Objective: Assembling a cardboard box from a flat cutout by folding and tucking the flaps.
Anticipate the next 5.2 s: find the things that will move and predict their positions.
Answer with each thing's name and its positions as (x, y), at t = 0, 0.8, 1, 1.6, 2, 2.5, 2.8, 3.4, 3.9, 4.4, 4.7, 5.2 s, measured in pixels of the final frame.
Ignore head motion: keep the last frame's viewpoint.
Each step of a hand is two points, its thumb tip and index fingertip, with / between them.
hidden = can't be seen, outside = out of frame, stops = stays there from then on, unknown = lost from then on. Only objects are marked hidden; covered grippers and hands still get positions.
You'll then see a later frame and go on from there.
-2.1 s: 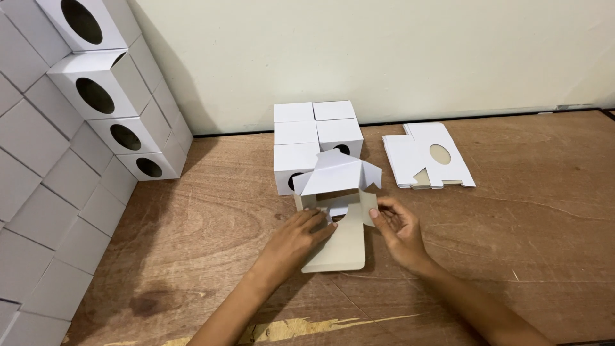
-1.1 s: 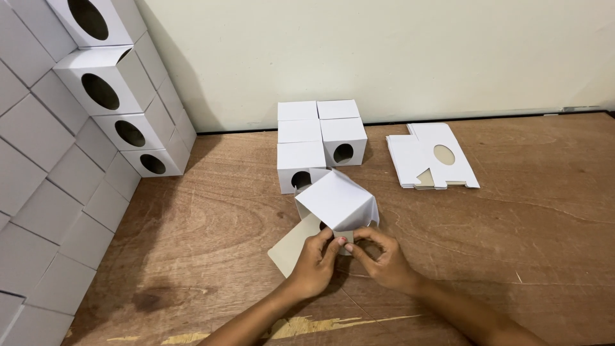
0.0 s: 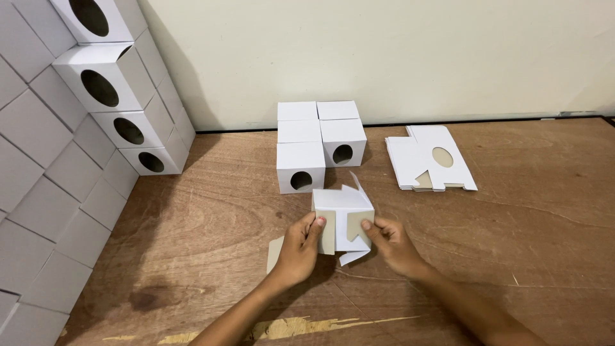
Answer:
white cardboard box with oval window and open flaps: (340, 226) (341, 230) (338, 231) (345, 227) (348, 227) (350, 226) (352, 224) (356, 220) (357, 222) (367, 213) (370, 212) (357, 207)
left hand: (320, 217)/(337, 224) (314, 214)/(332, 224) (312, 216)/(303, 242) (328, 234)/(323, 251) (328, 226)/(323, 244) (326, 237)/(325, 251) (323, 240)/(329, 245) (328, 242)/(336, 237) (328, 242)/(337, 238) (319, 260)/(338, 236) (314, 236)/(331, 224) (322, 217)/(315, 210)
right hand: (362, 221)/(354, 235) (359, 237)/(353, 241) (354, 242)/(351, 247) (363, 225)/(359, 237) (364, 223)/(360, 236) (367, 222)/(363, 234) (372, 220)/(366, 232) (373, 217)/(369, 232) (373, 216)/(368, 229) (396, 192)/(378, 203) (409, 188)/(382, 191) (363, 229)/(382, 193)

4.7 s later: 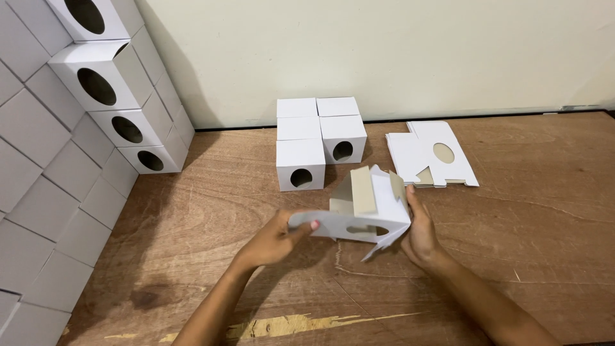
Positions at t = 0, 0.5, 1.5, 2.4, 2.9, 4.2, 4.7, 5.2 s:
white cardboard box with oval window and open flaps: (370, 210) (357, 204) (351, 234) (350, 234) (351, 236) (359, 221) (361, 221) (363, 213)
left hand: (314, 234)/(331, 221) (321, 215)/(315, 208) (347, 240)/(334, 211) (327, 220)/(333, 217) (321, 217)/(333, 225) (333, 222)/(342, 224) (334, 223)/(340, 231) (333, 226)/(339, 232)
right hand: (409, 185)/(382, 188) (363, 227)/(382, 191) (367, 256)/(355, 224) (357, 238)/(357, 215) (360, 232)/(359, 209) (367, 224)/(369, 206) stops

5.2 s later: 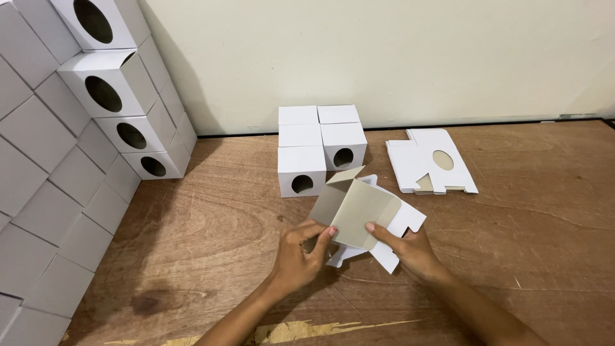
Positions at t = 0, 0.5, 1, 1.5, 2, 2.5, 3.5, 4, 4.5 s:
white cardboard box with oval window and open flaps: (363, 219) (364, 221) (361, 226) (359, 229) (356, 232) (355, 234) (350, 243) stops
left hand: (333, 232)/(339, 238) (331, 231)/(341, 231) (328, 227)/(335, 222) (326, 228)/(333, 222) (326, 227)/(333, 229) (324, 225)/(335, 226) (323, 226)/(333, 219) (319, 228)/(328, 231) (316, 225)/(331, 218)
right hand: (368, 227)/(371, 209) (368, 228)/(368, 215) (364, 233)/(361, 226) (361, 236)/(360, 226) (359, 239)/(359, 229) (356, 240)/(358, 229) (352, 249)/(351, 232) (350, 258)/(351, 240) (356, 256)/(351, 232)

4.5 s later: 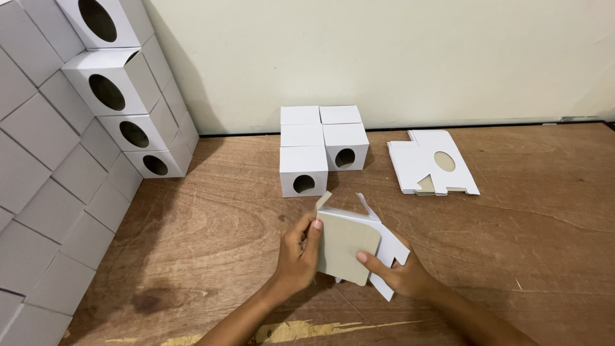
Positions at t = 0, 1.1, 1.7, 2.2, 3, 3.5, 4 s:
white cardboard box with oval window and open flaps: (352, 246) (354, 231) (355, 228) (353, 227) (354, 228) (354, 222) (349, 222)
left hand: (319, 224)/(333, 218) (361, 268)/(321, 193) (355, 266)/(322, 194) (349, 264)/(322, 192) (317, 222)/(320, 200) (331, 238)/(337, 224) (351, 251)/(348, 243)
right hand: (359, 255)/(353, 232) (363, 256)/(354, 258) (359, 260)/(353, 254) (363, 247)/(359, 244) (371, 231)/(367, 222) (373, 230)/(368, 216) (367, 240)/(360, 233)

